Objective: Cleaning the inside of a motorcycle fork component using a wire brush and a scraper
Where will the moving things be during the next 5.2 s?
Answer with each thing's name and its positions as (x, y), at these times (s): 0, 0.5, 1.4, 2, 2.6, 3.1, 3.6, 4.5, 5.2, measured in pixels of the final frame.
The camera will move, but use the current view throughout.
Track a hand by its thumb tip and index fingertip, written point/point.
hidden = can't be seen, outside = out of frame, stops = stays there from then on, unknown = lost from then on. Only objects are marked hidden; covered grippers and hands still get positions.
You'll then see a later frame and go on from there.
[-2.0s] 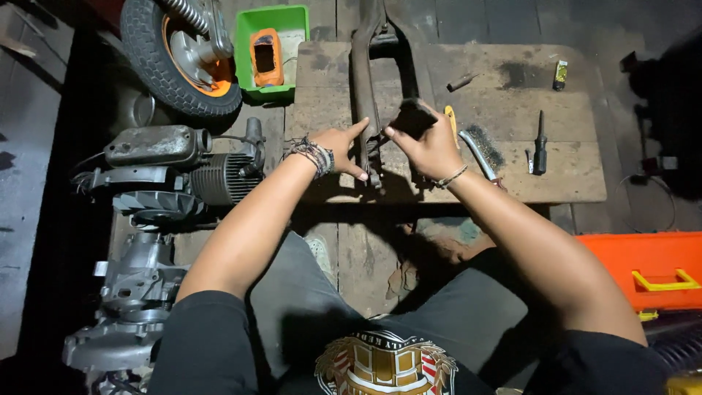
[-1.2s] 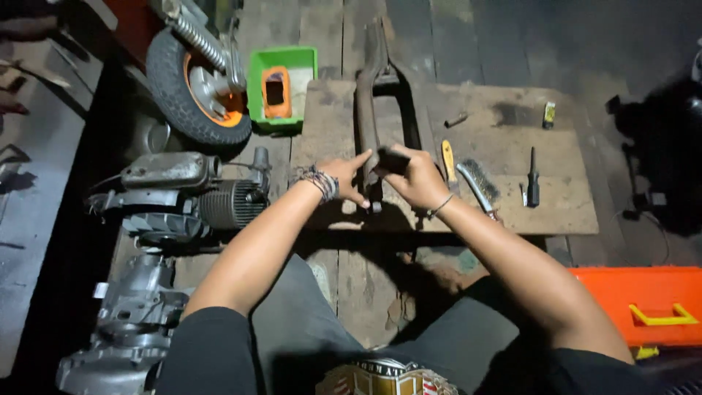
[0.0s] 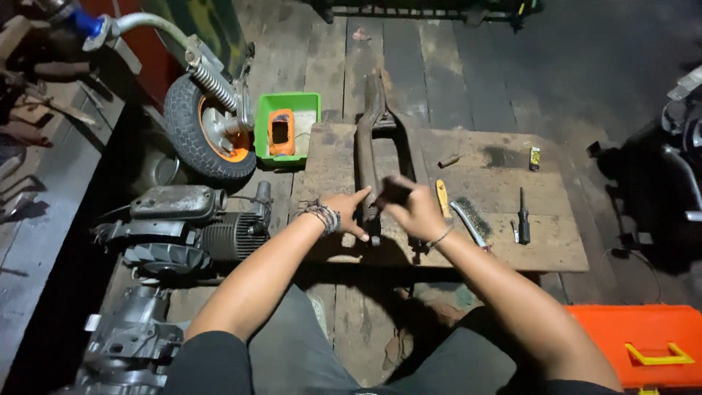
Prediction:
dark flat metal scraper: (394, 191) (400, 187) (390, 202) (413, 181) (387, 200) (389, 190) (387, 196) (393, 191) (391, 190)
right hand: (383, 202)/(381, 201) (384, 193)/(383, 195) (378, 207)/(382, 207) (391, 187)/(394, 190) (378, 202)/(376, 203) (379, 192)/(372, 186) (380, 200)/(374, 194) (380, 199)/(380, 190) (378, 200)/(374, 194)

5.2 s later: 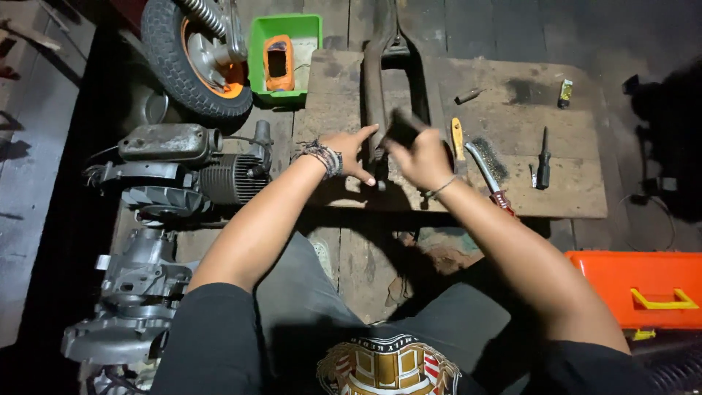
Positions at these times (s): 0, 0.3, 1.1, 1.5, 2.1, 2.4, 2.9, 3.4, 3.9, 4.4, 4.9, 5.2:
dark flat metal scraper: (403, 129) (445, 98) (408, 127) (404, 132) (397, 130) (426, 114) (399, 144) (396, 143) (401, 152) (384, 163) (401, 147) (400, 147)
right hand: (388, 141)/(383, 134) (419, 110)/(418, 104) (393, 129)/(392, 122) (394, 140)/(391, 135) (387, 142)/(381, 135) (422, 136)/(426, 125) (410, 160)/(418, 146) (414, 152)/(412, 145) (422, 156)/(411, 144) (409, 171)/(400, 153) (420, 153)/(416, 141) (419, 154)/(418, 141)

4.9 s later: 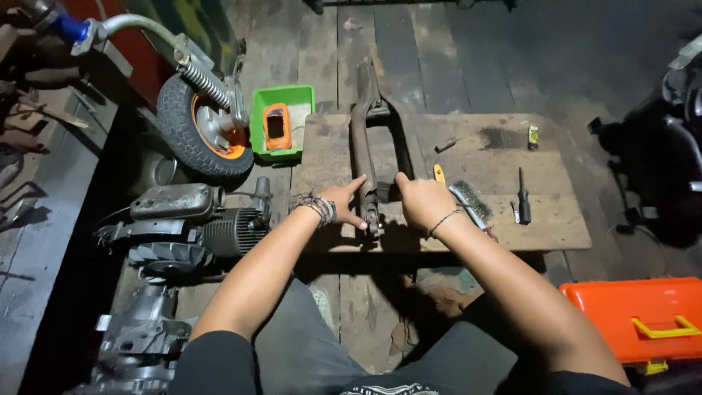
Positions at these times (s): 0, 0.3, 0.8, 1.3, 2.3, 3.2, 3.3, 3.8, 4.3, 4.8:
dark flat metal scraper: (391, 192) (389, 192) (380, 209) (387, 187) (379, 203) (377, 202) (378, 209) (394, 179) (427, 148) (413, 154)
right hand: (408, 197)/(404, 186) (407, 197)/(405, 185) (400, 216)/(395, 201) (404, 193)/(404, 187) (397, 214)/(396, 201) (393, 216)/(390, 206) (392, 217)/(390, 212) (406, 194)/(407, 182) (406, 158)/(419, 147) (397, 164)/(407, 153)

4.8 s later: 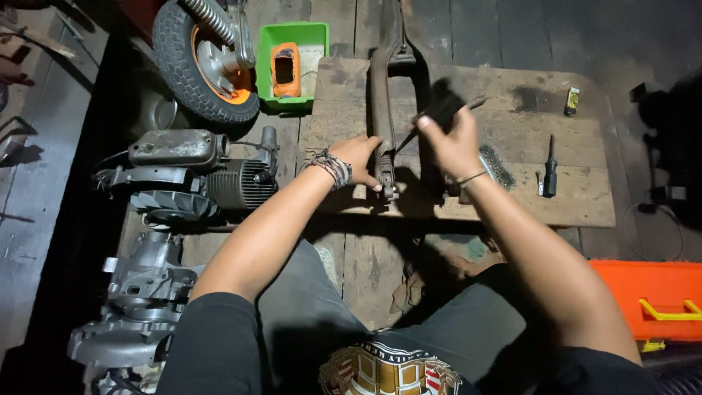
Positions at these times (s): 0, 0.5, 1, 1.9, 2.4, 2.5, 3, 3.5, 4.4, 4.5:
dark flat metal scraper: (440, 110) (458, 151) (442, 154) (495, 159) (489, 162) (466, 189) (485, 198) (490, 140) (458, 144) (463, 133)
left hand: (383, 190)/(379, 140) (387, 157)/(380, 135) (411, 145)/(411, 121) (423, 144)/(429, 133) (422, 147)/(428, 134) (423, 149)/(429, 135) (421, 154)/(426, 138) (416, 154)/(417, 140) (407, 148)/(410, 132) (402, 145)/(405, 129)
right hand: (420, 120)/(433, 107) (474, 159)/(473, 150) (457, 158)/(457, 166) (499, 173)/(513, 173) (494, 178)/(498, 166) (478, 203)/(476, 187) (493, 204)/(489, 199) (499, 155)/(504, 140) (471, 155)/(470, 150) (474, 149)/(474, 144)

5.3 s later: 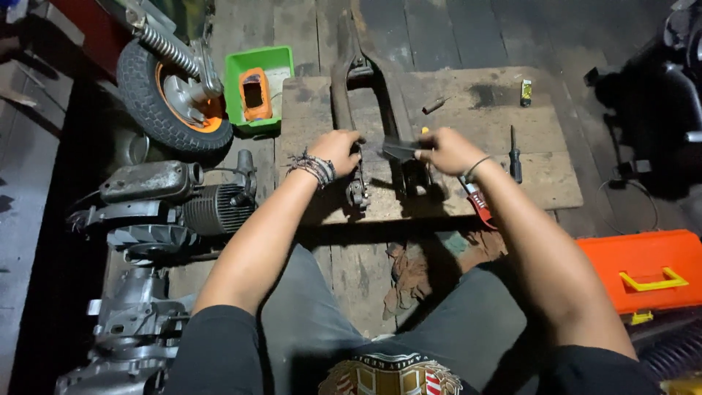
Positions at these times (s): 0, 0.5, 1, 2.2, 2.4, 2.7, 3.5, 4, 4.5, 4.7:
dark flat metal scraper: (403, 149) (407, 117) (315, 100) (317, 117) (317, 119) (343, 110) (373, 152) (376, 151) (379, 156) (366, 178)
left hand: (359, 156)/(358, 138) (363, 141)/(357, 131) (322, 109)/(313, 107) (324, 143)/(321, 147) (315, 131)/(308, 129) (350, 116)/(335, 116) (354, 162)/(341, 141) stops
right hand: (416, 162)/(413, 156) (416, 133)/(412, 128) (376, 126)/(376, 107) (399, 162)/(403, 135) (398, 161)/(404, 135) (356, 166)/(362, 133) (377, 186)/(378, 165) (381, 187)/(384, 159) (384, 196)/(386, 164) (374, 205)/(371, 180)

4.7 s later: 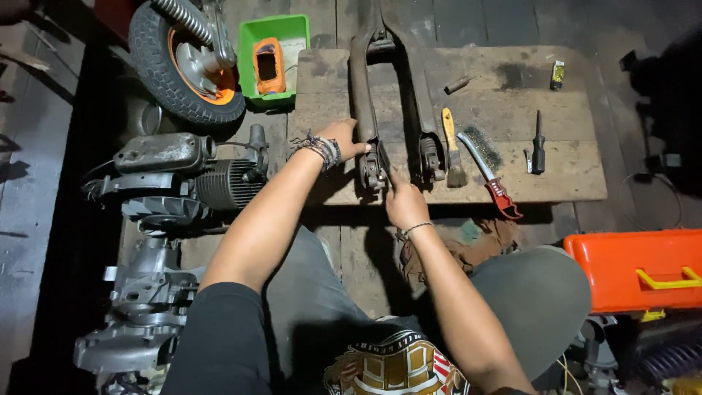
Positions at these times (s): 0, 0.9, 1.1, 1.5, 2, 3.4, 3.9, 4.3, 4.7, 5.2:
dark flat metal scraper: (384, 161) (395, 156) (397, 162) (390, 172) (392, 138) (387, 70) (392, 69) (393, 75) (393, 70) (380, 97)
left hand: (369, 147)/(354, 123) (373, 147)/(355, 121) (370, 147)/(354, 122) (372, 146)/(356, 119) (370, 145)/(355, 121) (365, 152)/(354, 128) (366, 115)/(355, 90) (369, 112)/(359, 96) (368, 115)/(351, 99) (378, 119)/(358, 92)
right hand: (391, 190)/(389, 164) (400, 193)/(398, 167) (404, 200)/(402, 173) (396, 204)/(395, 180) (397, 178)/(395, 152) (396, 99)/(399, 95) (402, 90)/(403, 84) (402, 100)/(405, 101) (408, 95)/(407, 82) (395, 97)/(398, 97)

